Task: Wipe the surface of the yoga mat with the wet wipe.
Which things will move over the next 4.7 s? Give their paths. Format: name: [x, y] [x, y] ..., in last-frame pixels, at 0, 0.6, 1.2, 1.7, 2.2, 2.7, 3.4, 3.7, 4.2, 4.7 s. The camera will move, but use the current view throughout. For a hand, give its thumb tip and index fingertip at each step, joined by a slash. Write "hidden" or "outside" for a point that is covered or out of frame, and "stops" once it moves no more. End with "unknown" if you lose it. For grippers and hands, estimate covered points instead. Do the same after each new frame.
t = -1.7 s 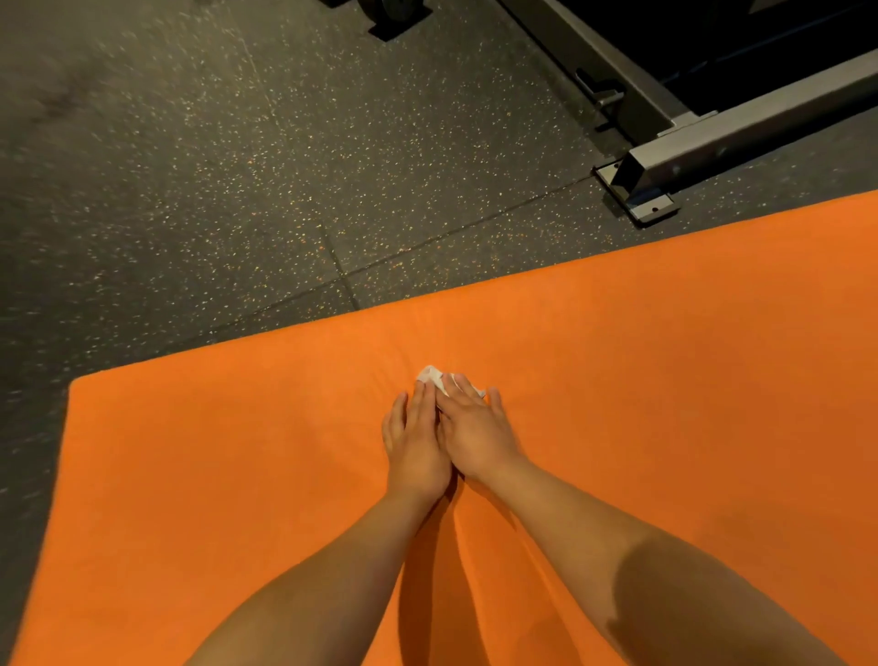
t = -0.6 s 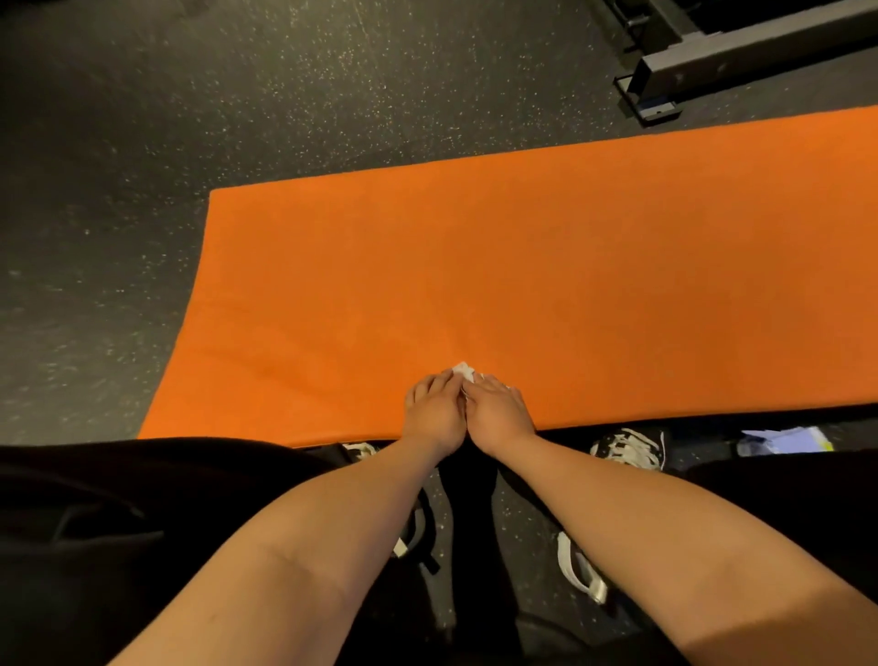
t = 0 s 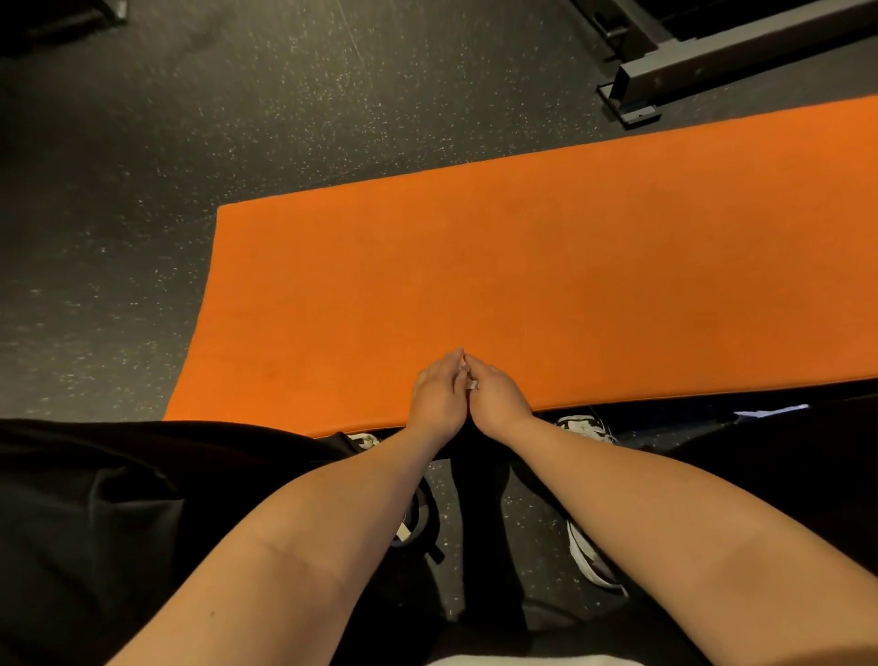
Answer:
white wet wipe: [468, 376] [451, 383] [419, 376] [393, 389] [369, 404] [350, 401] [347, 395] [343, 399] [336, 404] [329, 405]
left hand: [464, 368]/[458, 348] [445, 388]/[450, 385] [417, 384]/[409, 359] [392, 401]/[387, 375] [373, 420]/[365, 394] [355, 414]/[345, 389] [364, 416]/[358, 388] [346, 416]/[337, 389] [339, 421]/[329, 395] [347, 423]/[335, 397]
right hand: [470, 381]/[463, 355] [480, 388]/[474, 368] [443, 378]/[437, 356] [433, 386]/[427, 368] [422, 403]/[414, 381] [397, 401]/[388, 377] [367, 410]/[358, 389] [368, 409]/[360, 385] [361, 407]/[352, 385] [352, 415]/[346, 391]

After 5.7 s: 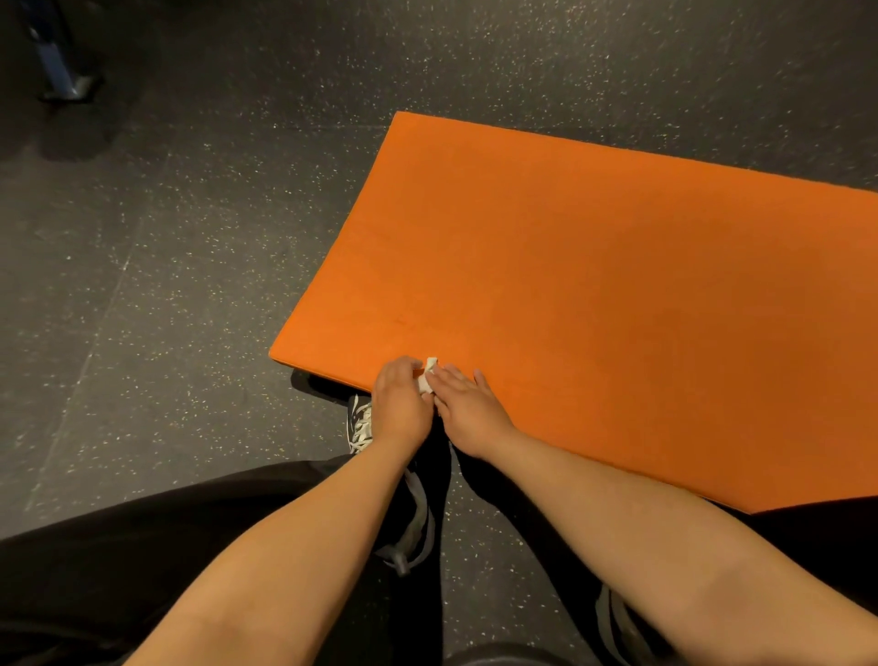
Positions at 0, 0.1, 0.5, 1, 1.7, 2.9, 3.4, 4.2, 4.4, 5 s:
white wet wipe: [427, 375] [429, 368] [425, 362] [436, 370] [445, 385] [438, 342] [448, 356] [466, 362] [493, 345] [436, 330]
left hand: [422, 391]/[418, 365] [424, 390]/[421, 367] [431, 402]/[425, 370] [424, 401]/[432, 380] [435, 413]/[441, 410] [423, 379]/[418, 355] [444, 388]/[438, 362] [451, 390]/[449, 365] [451, 386]/[450, 363] [425, 364]/[419, 337]
right hand: [442, 393]/[432, 365] [444, 389]/[431, 359] [443, 394]/[438, 349] [446, 398]/[438, 367] [453, 411]/[438, 378] [446, 366]/[438, 334] [450, 384]/[446, 352] [465, 389]/[464, 355] [491, 372]/[492, 341] [443, 354]/[435, 323]

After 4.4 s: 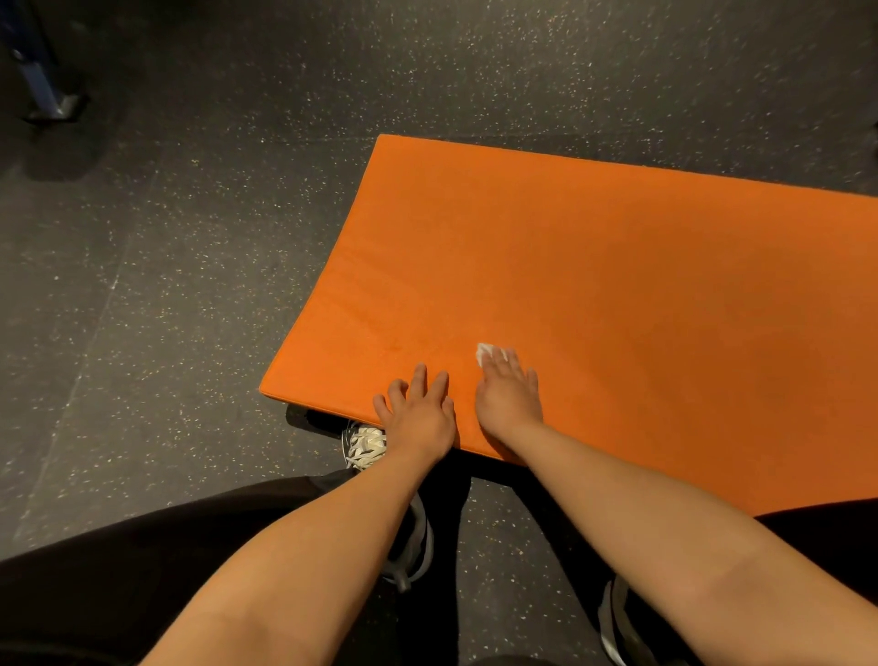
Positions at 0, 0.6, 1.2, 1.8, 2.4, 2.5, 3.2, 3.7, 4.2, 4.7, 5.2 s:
white wet wipe: [487, 353] [429, 339] [442, 326] [418, 380] [477, 376] [450, 386] [483, 326] [445, 310] [431, 314] [437, 307] [447, 293]
left hand: [446, 396]/[444, 373] [419, 374]/[413, 347] [403, 387]/[391, 364] [414, 407]/[403, 379] [437, 408]/[430, 382] [443, 410]/[435, 385] [440, 384]/[438, 359] [432, 353]/[432, 328] [427, 345]/[421, 318] [426, 346]/[413, 316] [426, 338]/[417, 309]
right hand: [486, 380]/[485, 349] [437, 363]/[428, 333] [447, 351]/[441, 320] [426, 403]/[408, 378] [470, 401]/[474, 367] [451, 412]/[448, 380] [482, 356]/[479, 321] [454, 334]/[445, 301] [446, 341]/[428, 310] [451, 332]/[435, 300] [450, 314]/[445, 288]

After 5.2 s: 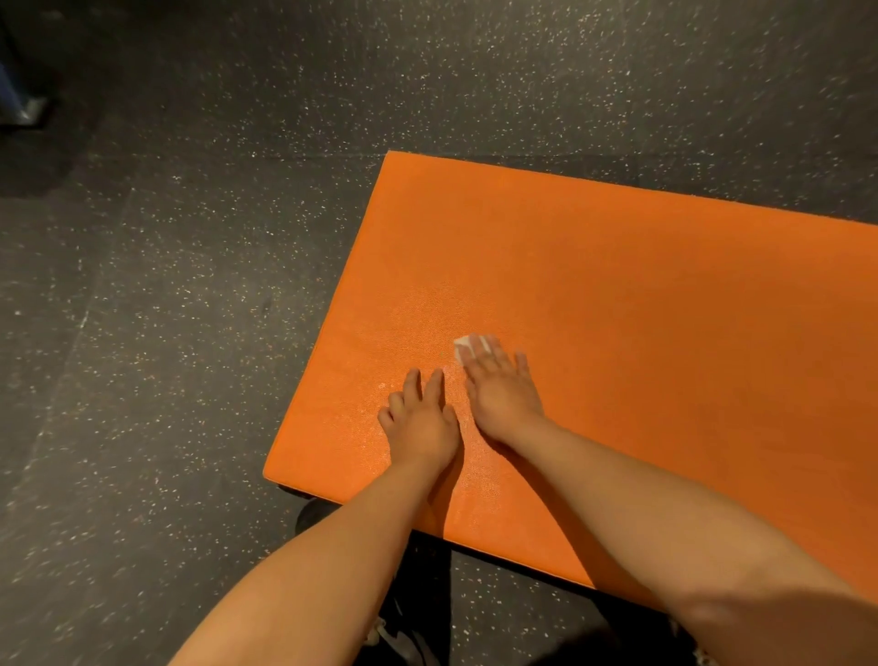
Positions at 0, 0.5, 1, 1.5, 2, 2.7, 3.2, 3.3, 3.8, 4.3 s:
white wet wipe: [468, 347] [497, 316] [477, 316] [471, 322] [504, 289] [491, 282] [519, 264] [506, 268] [482, 254] [482, 231]
left hand: [444, 403]/[432, 366] [457, 379]/[450, 347] [463, 359]/[455, 329] [464, 360]/[456, 329] [466, 337]/[461, 306] [465, 321]/[460, 291] [460, 310]/[459, 282] [460, 306]/[460, 284] [468, 283]/[463, 254] [472, 262]/[468, 233]
right hand: [472, 374]/[464, 341] [494, 344]/[496, 311] [477, 347]/[475, 311] [483, 354]/[472, 314] [502, 321]/[504, 284] [498, 308]/[494, 274] [516, 294]/[519, 259] [497, 296]/[501, 262] [481, 280]/[481, 248] [487, 256]/[480, 225]

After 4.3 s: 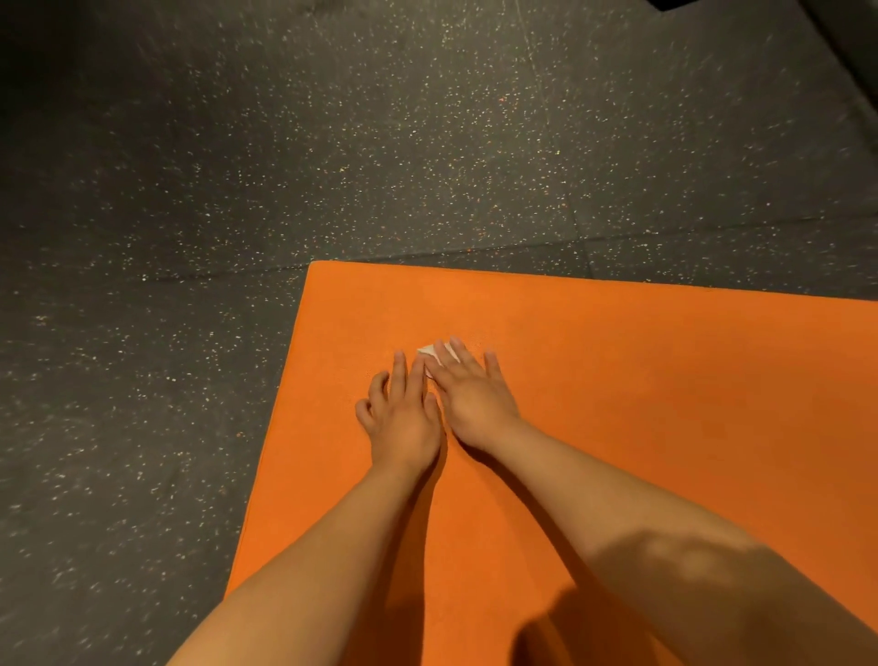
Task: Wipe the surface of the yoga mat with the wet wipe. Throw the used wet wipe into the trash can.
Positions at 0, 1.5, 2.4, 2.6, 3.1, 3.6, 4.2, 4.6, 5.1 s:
white wet wipe: [434, 353] [435, 330] [411, 576] [409, 620] [434, 656] [467, 581] [399, 412] [368, 368] [346, 322]
orange yoga mat: [597, 467] [597, 467] [597, 467] [597, 467] [597, 467] [597, 467] [597, 467] [597, 467] [581, 392]
left hand: [427, 394]/[417, 357] [428, 382]/[420, 346] [407, 658]/[386, 595] outside/[378, 623] outside/[399, 645] [433, 641]/[416, 577] [382, 446]/[370, 405] [359, 389]/[325, 353] [313, 365]/[306, 312]
right hand: [443, 383]/[431, 345] [441, 364]/[429, 324] [435, 621]/[397, 569] outside/[394, 612] outside/[433, 621] [481, 605]/[477, 535] [409, 427]/[410, 385] [378, 377]/[380, 339] [363, 329]/[368, 286]

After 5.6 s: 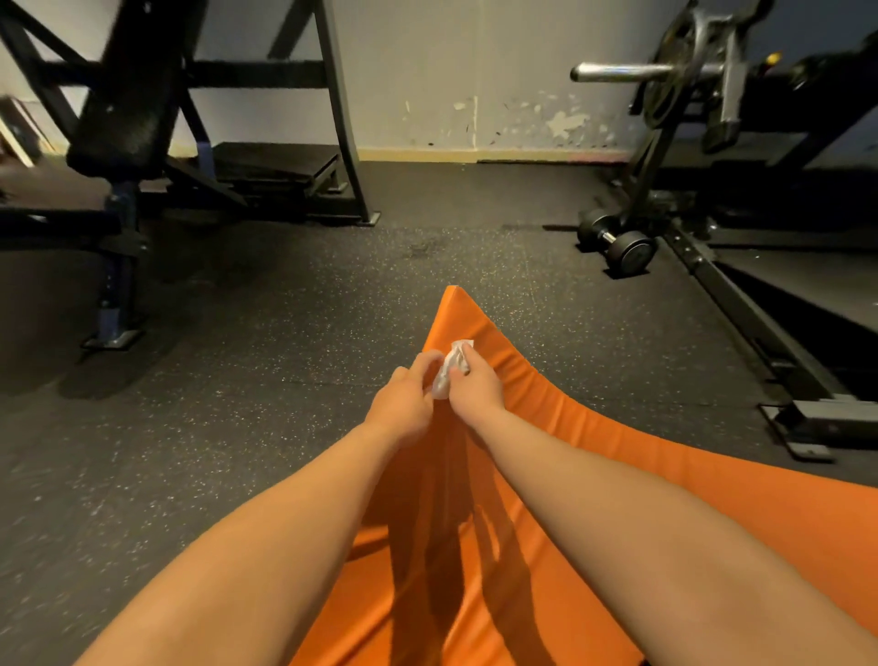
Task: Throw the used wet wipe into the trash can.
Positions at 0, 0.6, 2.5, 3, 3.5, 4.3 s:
white wet wipe: [453, 365] [463, 322] [483, 335] [487, 352] [492, 365] [488, 352]
orange yoga mat: [610, 501] [625, 524] [606, 539] [618, 546] [608, 542] [603, 534]
left hand: [431, 387]/[443, 353] [441, 405]/[453, 356] [447, 418]/[468, 364] [446, 417]/[468, 361] [456, 404]/[457, 355] [452, 410]/[462, 344]
right hand: [459, 366]/[460, 347] [467, 344]/[471, 314] [475, 327]/[473, 320] [493, 360]/[499, 333] [496, 355]/[493, 351] [489, 352]/[487, 332]

